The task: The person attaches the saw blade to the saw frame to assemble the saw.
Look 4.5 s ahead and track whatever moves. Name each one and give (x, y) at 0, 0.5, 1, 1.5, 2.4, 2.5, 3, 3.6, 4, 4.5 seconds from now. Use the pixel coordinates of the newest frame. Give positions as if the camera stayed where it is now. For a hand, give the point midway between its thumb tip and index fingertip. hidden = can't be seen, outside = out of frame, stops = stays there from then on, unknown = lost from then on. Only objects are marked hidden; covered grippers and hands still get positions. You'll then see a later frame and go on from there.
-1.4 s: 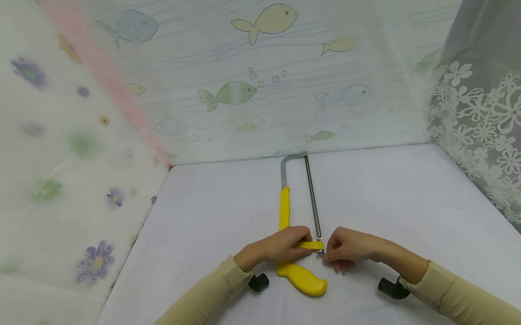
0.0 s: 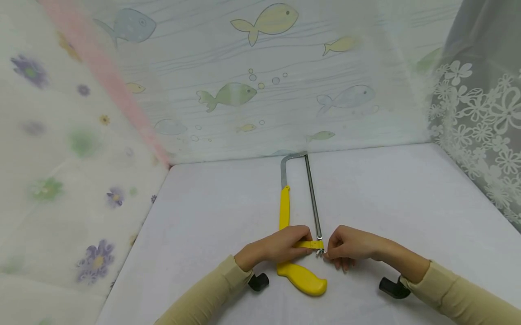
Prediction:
right hand: (326, 260) (323, 263) (319, 259) (325, 259) (319, 258) (319, 258) (321, 257) (320, 254) stops

